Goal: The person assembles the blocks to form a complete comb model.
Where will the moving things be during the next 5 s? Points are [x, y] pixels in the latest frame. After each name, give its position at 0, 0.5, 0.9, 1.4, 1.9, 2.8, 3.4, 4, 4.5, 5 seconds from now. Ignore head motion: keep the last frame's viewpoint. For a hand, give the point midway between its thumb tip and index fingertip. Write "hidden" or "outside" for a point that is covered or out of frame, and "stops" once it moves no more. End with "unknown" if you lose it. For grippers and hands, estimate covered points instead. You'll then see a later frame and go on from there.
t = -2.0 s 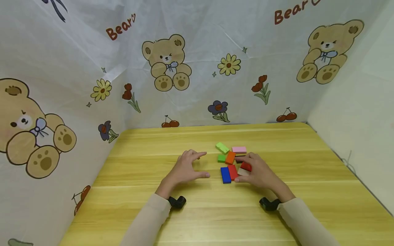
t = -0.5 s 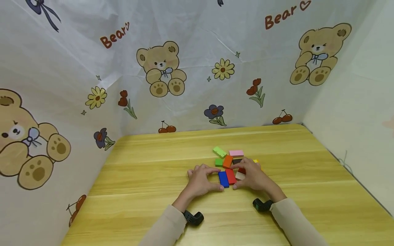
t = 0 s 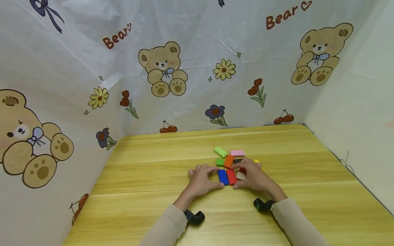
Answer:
blue rectangular block: [223, 178] [219, 175] [211, 168] [197, 158] [191, 156] [184, 157] stops
red rectangular block: [231, 177] [229, 176] [226, 171] [211, 174] [198, 175] [186, 172] stops
left hand: [226, 178] [222, 175] [213, 168] [199, 159] [193, 157] [186, 157] stops
right hand: [234, 180] [232, 178] [228, 174] [214, 175] [199, 177] [187, 173] stops

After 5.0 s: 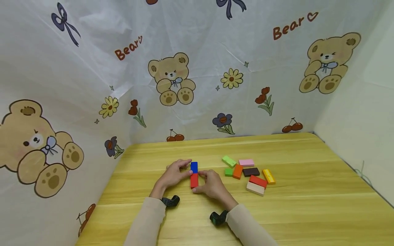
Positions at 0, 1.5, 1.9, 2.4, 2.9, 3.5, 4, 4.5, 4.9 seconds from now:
orange rectangular block: [238, 172] [238, 172] [238, 172] [237, 171] [237, 171] [238, 173] [238, 170] [229, 170] [217, 171]
left hand: [194, 166] [197, 177] [197, 177] [196, 177] [196, 177] [196, 177] [196, 176] [196, 175] [198, 172]
right hand: [197, 181] [231, 170] [240, 171] [241, 172] [241, 172] [241, 174] [241, 171] [231, 171] [219, 173]

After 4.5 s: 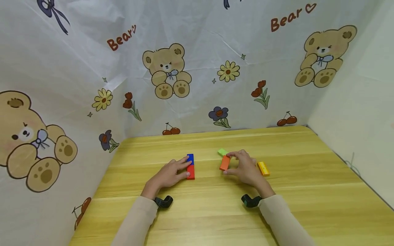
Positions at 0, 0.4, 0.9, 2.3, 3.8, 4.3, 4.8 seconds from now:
orange rectangular block: [225, 163] [213, 164] [200, 171] [192, 184] stops
right hand: [227, 165] [215, 167] [202, 174] [194, 186] [219, 163] [226, 161] [227, 166]

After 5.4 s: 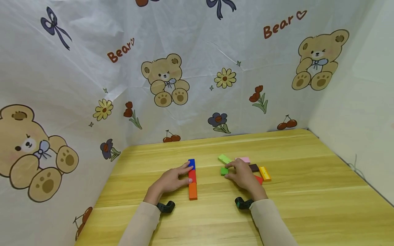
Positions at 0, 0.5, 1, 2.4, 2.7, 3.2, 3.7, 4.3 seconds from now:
small green square block: [224, 171] [222, 169] [219, 167] [196, 193] [194, 197] [193, 201] stops
right hand: [228, 172] [225, 170] [222, 168] [198, 194] [197, 199] [195, 203] stops

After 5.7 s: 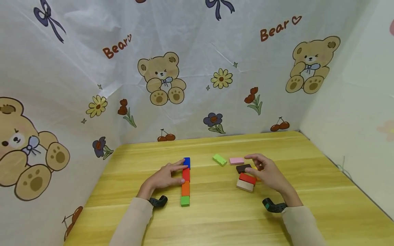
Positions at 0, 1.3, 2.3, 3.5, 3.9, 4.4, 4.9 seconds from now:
yellow rectangular block: [258, 174] [258, 174] [259, 168] [229, 167] [206, 181] [191, 198] [186, 211]
right hand: [248, 166] [260, 173] [262, 168] [230, 169] [208, 184] [192, 200] [186, 213]

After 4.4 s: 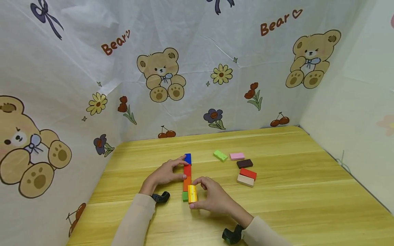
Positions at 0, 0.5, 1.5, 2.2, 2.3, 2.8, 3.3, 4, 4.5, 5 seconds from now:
yellow rectangular block: [193, 194] [188, 206] [187, 209] stops
right hand: [193, 196] [188, 209] [188, 213] [188, 214] [188, 214] [189, 212] [195, 198] [220, 162] [224, 156] [223, 156]

